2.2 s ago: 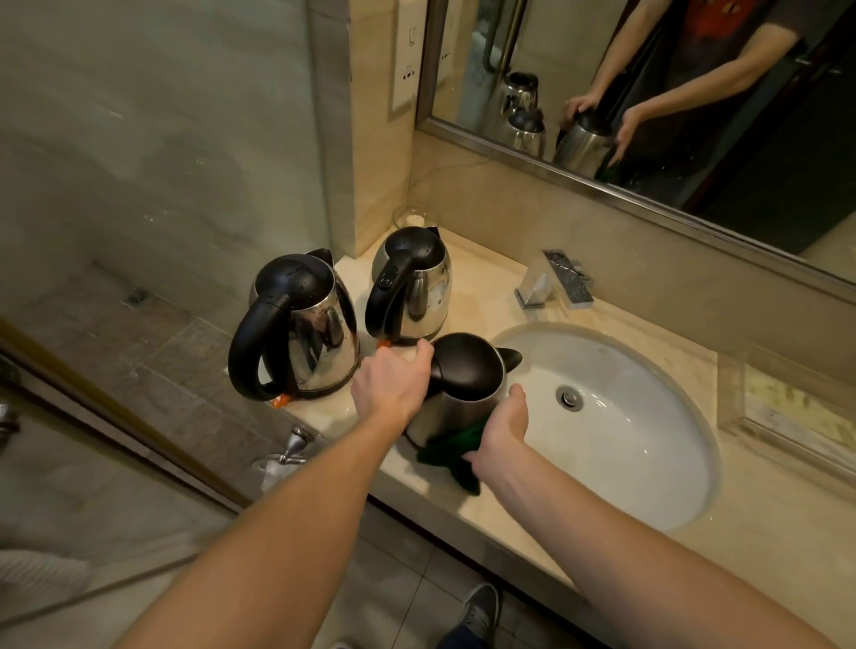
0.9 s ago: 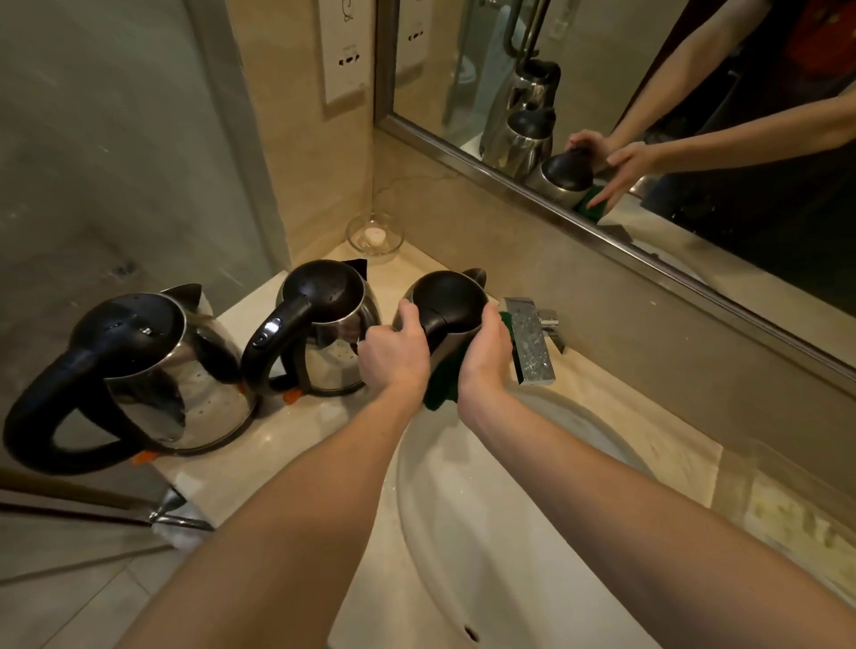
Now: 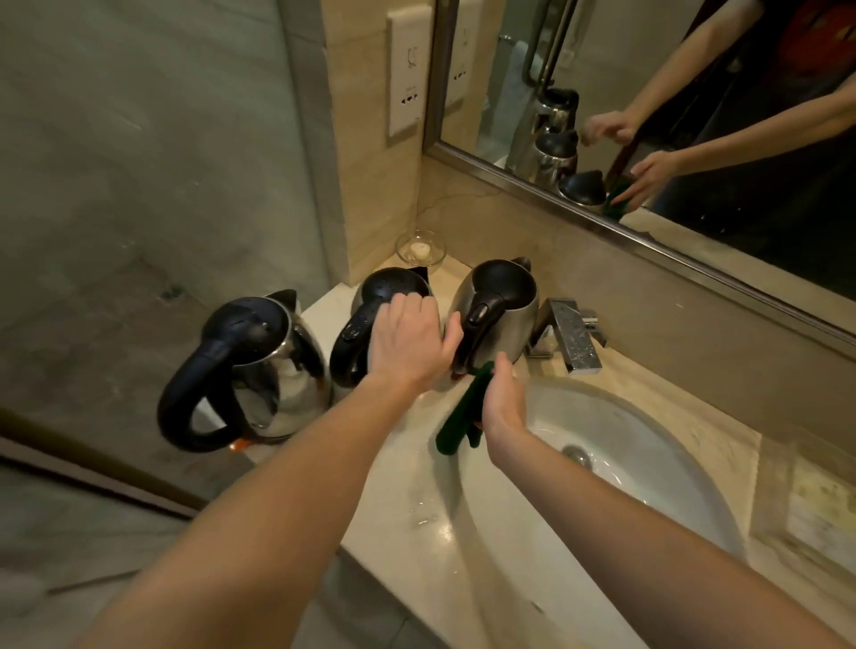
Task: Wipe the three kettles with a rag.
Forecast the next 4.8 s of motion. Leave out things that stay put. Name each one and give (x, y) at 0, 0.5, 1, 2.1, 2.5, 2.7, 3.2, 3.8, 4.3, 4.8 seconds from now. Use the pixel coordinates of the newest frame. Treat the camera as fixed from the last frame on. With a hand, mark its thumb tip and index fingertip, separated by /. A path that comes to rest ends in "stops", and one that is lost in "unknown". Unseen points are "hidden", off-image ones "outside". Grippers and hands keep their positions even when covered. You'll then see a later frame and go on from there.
small shiny steel kettle: (384, 310) (396, 332) (392, 367) (388, 391) (391, 388) (394, 390) (391, 389) (398, 393) (396, 400) (402, 405)
green rag: (464, 412) (430, 444) (409, 448) (403, 441) (398, 443) (397, 453) (412, 427) (402, 453) (417, 447) (432, 450)
left hand: (448, 309)/(425, 319) (355, 298)/(356, 324) (353, 345)/(355, 361) (342, 382)/(347, 406) (350, 377)/(348, 404) (352, 376)/(350, 402) (342, 372)/(342, 398) (347, 361)/(346, 401) (351, 362)/(345, 408) (364, 355)/(346, 399)
right hand: (497, 357)/(483, 371) (467, 390)/(461, 403) (456, 391)/(446, 403) (430, 391)/(398, 406) (432, 382)/(418, 394) (434, 397)/(406, 416) (439, 381)/(427, 389) (450, 386)/(437, 406) (454, 381)/(430, 388) (471, 397)/(452, 397)

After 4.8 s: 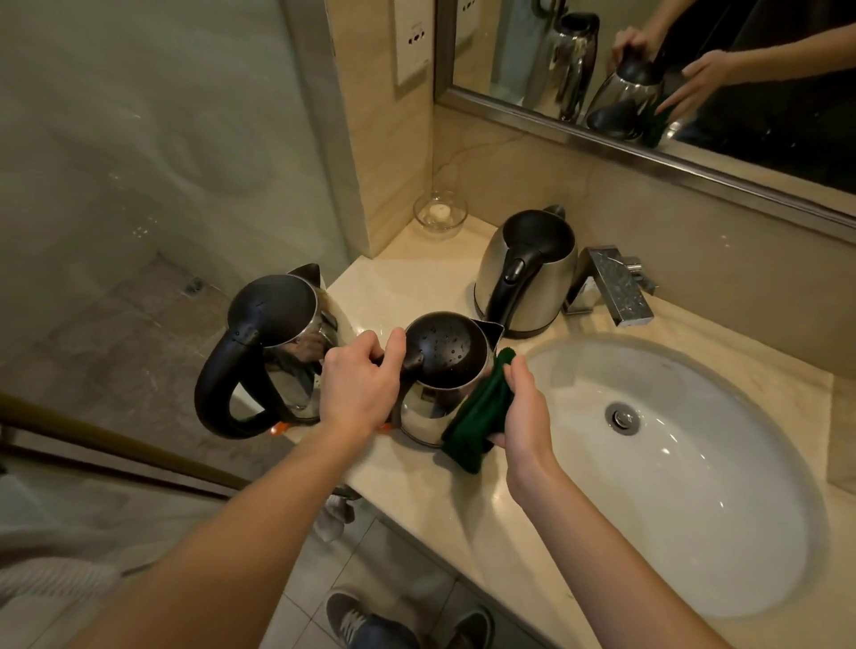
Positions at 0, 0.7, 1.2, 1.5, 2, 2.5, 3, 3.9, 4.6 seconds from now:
small shiny steel kettle: (441, 375) (442, 376) (438, 386) (437, 393) (439, 405) (440, 413) stops
green rag: (479, 418) (483, 430) (485, 437) (497, 425) (503, 434) (507, 393) (503, 402) (463, 355) (418, 355)
left hand: (398, 325)/(384, 372) (381, 315)/(384, 370) (387, 312)/(382, 363) (394, 312)/(385, 361) (400, 318)/(391, 363) (397, 311)/(397, 360) (392, 306)/(397, 361) (389, 308)/(390, 363) (388, 310)/(388, 367)
right hand: (516, 360)/(494, 361) (523, 375)/(498, 382) (525, 376)/(496, 381) (539, 357)/(495, 371) (529, 371)/(487, 383) (532, 343)/(482, 359) (516, 341)/(473, 363) (477, 317)/(441, 358) (431, 313)/(417, 370)

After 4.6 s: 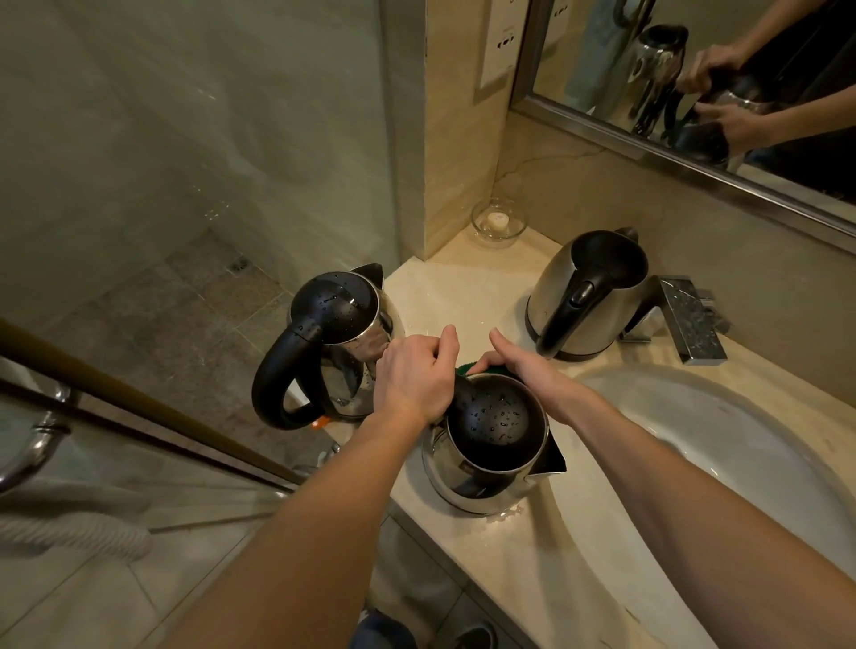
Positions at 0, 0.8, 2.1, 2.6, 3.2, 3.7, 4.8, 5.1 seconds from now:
small shiny steel kettle: (490, 440) (496, 445) (492, 444) (492, 434) (474, 360) (474, 294) (465, 294) (465, 294)
green rag: (471, 369) (510, 360) (579, 425) (511, 491) (486, 414) (491, 340) (442, 387) (379, 403)
left hand: (450, 321)/(444, 379) (452, 325)/(450, 381) (452, 335)/(448, 370) (437, 341)/(434, 374) (443, 325)/(426, 346) (449, 265)/(432, 294) (301, 267)/(284, 285) (254, 307)/(290, 352)
right hand: (490, 328)/(467, 384) (519, 369)/(496, 369) (635, 344)/(566, 371) (588, 448)/(551, 448) (523, 360)/(481, 369) (518, 288)/(486, 306) (417, 346)/(457, 339) (407, 338)/(425, 353)

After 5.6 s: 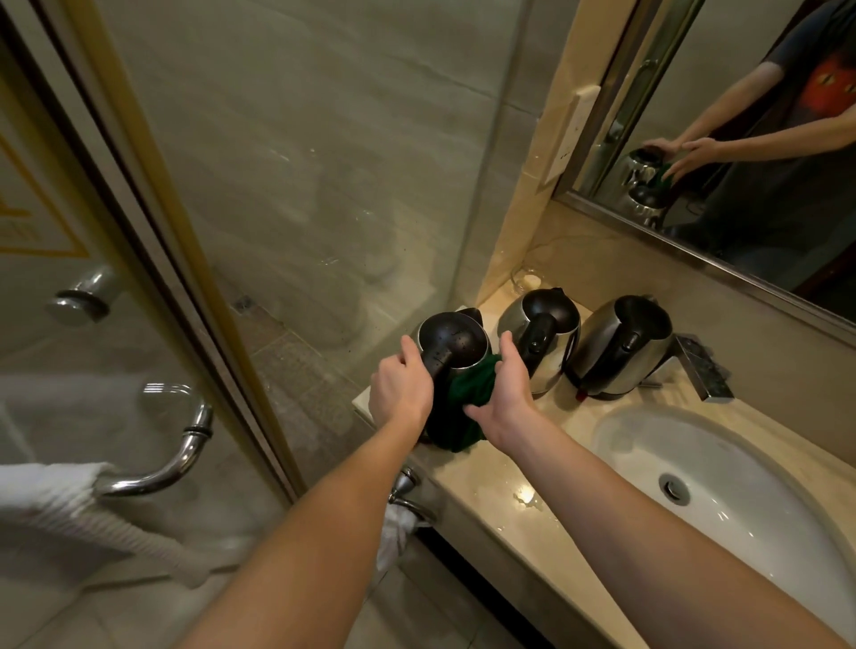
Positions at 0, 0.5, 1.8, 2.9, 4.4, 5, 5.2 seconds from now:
green rag: (463, 401) (450, 422) (461, 403) (453, 420) (480, 396) stops
left hand: (400, 334)/(414, 361) (402, 336)/(416, 363) (403, 332)/(414, 366) (414, 325)/(410, 355) (401, 322)/(410, 354) (397, 310)/(399, 350) (398, 308)/(398, 349)
right hand: (501, 338)/(488, 363) (499, 360)/(471, 380) (506, 339)/(489, 363) (500, 362)/(479, 384) (509, 332)/(493, 349) (515, 326)/(490, 352) (513, 334)/(490, 359)

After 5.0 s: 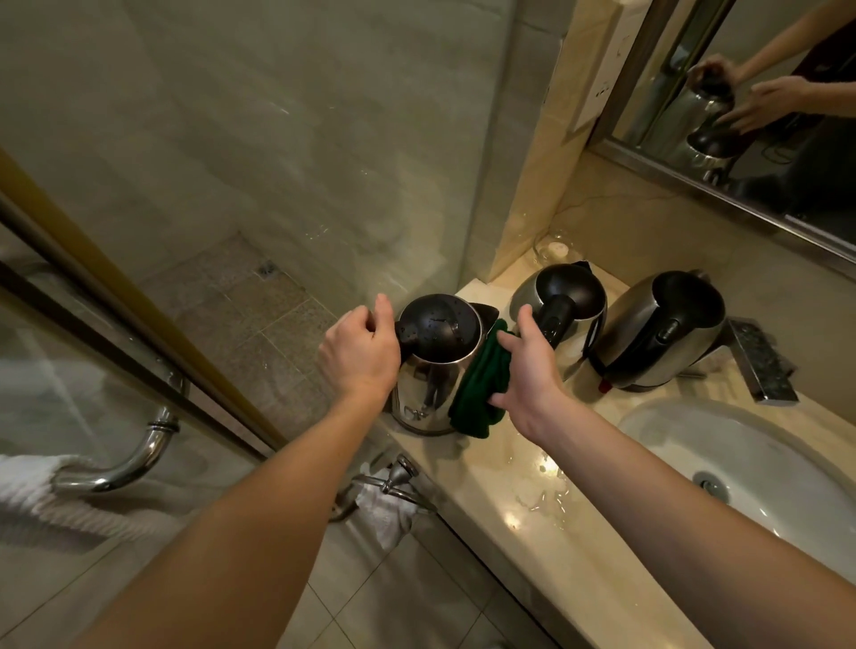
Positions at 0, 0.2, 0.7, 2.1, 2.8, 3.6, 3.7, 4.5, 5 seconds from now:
large shiny steel kettle: (436, 361) (434, 362) (434, 375) (433, 366) (433, 363) (443, 364) (444, 366) (432, 384) (434, 381)
green rag: (480, 385) (480, 389) (491, 402) (489, 328) (455, 307) (438, 299) (436, 296) (452, 325) (472, 345)
right hand: (520, 314)/(494, 340) (519, 322)/(494, 348) (533, 325)/(499, 355) (479, 257)/(454, 315) (429, 253)/(426, 315) (434, 242)/(428, 309) (437, 240)/(425, 303) (424, 377)/(425, 337) (454, 414)/(461, 363)

